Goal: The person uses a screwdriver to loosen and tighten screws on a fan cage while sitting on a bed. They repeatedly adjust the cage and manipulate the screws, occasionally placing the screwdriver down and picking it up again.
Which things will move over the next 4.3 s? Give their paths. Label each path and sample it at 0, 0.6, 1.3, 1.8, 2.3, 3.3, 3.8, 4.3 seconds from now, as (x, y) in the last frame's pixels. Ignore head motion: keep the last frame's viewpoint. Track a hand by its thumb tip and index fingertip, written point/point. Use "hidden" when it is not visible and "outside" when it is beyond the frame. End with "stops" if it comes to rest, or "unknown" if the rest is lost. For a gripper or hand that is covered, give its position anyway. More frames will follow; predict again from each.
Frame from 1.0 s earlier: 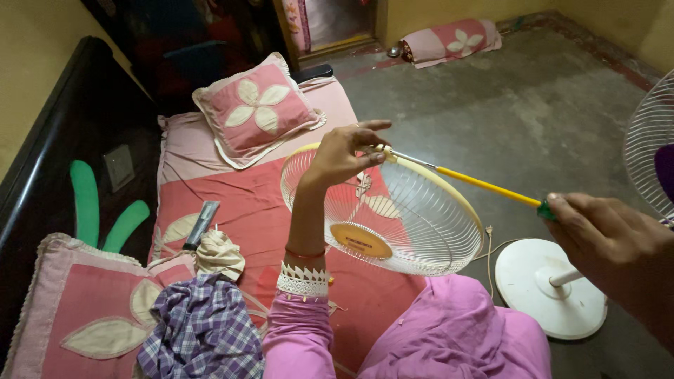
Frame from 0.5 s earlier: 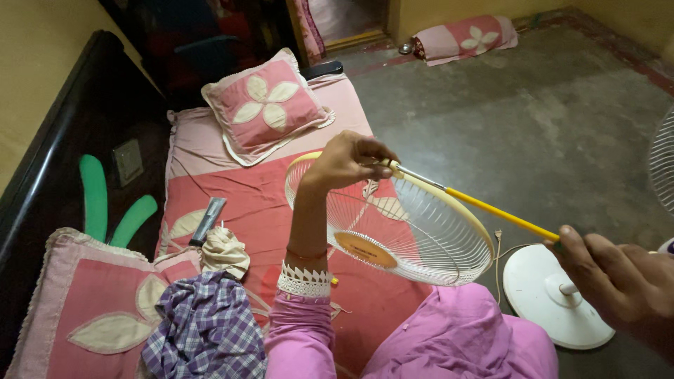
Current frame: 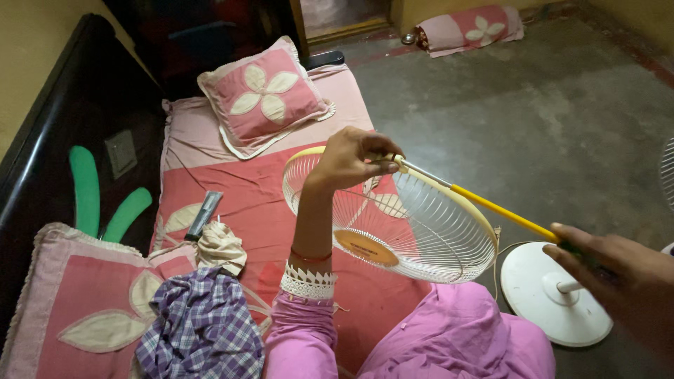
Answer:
white wire fan grille: (388, 217) (397, 215) (398, 218) (397, 221) (397, 222) (387, 223) (372, 216) (335, 171)
long yellow screwdriver with green handle: (508, 214) (518, 203) (514, 216) (504, 220) (508, 225) (518, 203) (511, 219) (493, 230)
cream plastic fan rim ring: (390, 210) (399, 207) (400, 211) (399, 213) (399, 215) (388, 211) (372, 205) (332, 163)
left hand: (398, 168)/(401, 155) (407, 161)/(409, 149) (401, 168)/(404, 157) (396, 171)/(401, 160) (403, 177)/(408, 165) (370, 170)/(375, 158) (347, 174)/(347, 161) (297, 119)/(293, 110)
right hand: (562, 263)/(559, 230) (583, 250)/(604, 232) (562, 255)/(577, 242) (561, 230)/(556, 262) (563, 237)/(561, 262) (551, 237)/(539, 245) (539, 248)/(527, 255) (524, 259)/(512, 267)

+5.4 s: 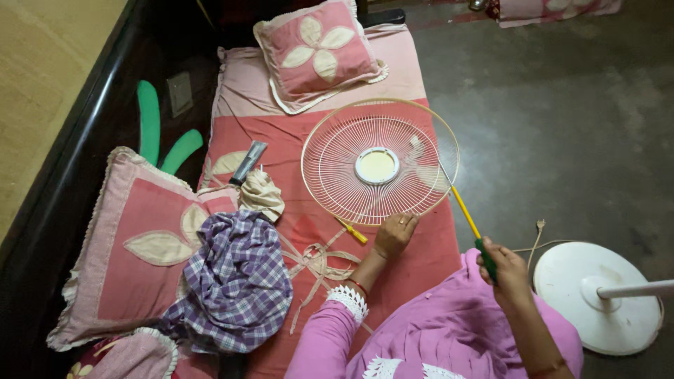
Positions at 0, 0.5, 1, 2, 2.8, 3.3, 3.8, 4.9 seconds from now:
white wire fan grille: (379, 163) (375, 158) (374, 159) (372, 151) stops
long yellow screwdriver with green handle: (467, 214) (441, 215) (439, 216) (461, 216) (433, 211) (320, 229) (308, 246) (315, 243)
cream plastic fan rim ring: (380, 162) (376, 156) (375, 156) (373, 162) (364, 165) (364, 165) (364, 165) (375, 161)
left hand: (414, 223)/(416, 215) (407, 219)/(408, 214) (408, 220)/(407, 213) (409, 230)/(406, 216) (418, 234)/(416, 219) (337, 246)/(334, 244) (333, 245)/(324, 253) (372, 235)/(372, 233)
right hand: (488, 240)/(482, 249) (458, 239)/(455, 247) (458, 239)/(454, 248) (458, 235)/(456, 245) (421, 250)/(431, 238) (405, 257)/(407, 245) (419, 257)/(420, 254) (431, 231)/(423, 214)

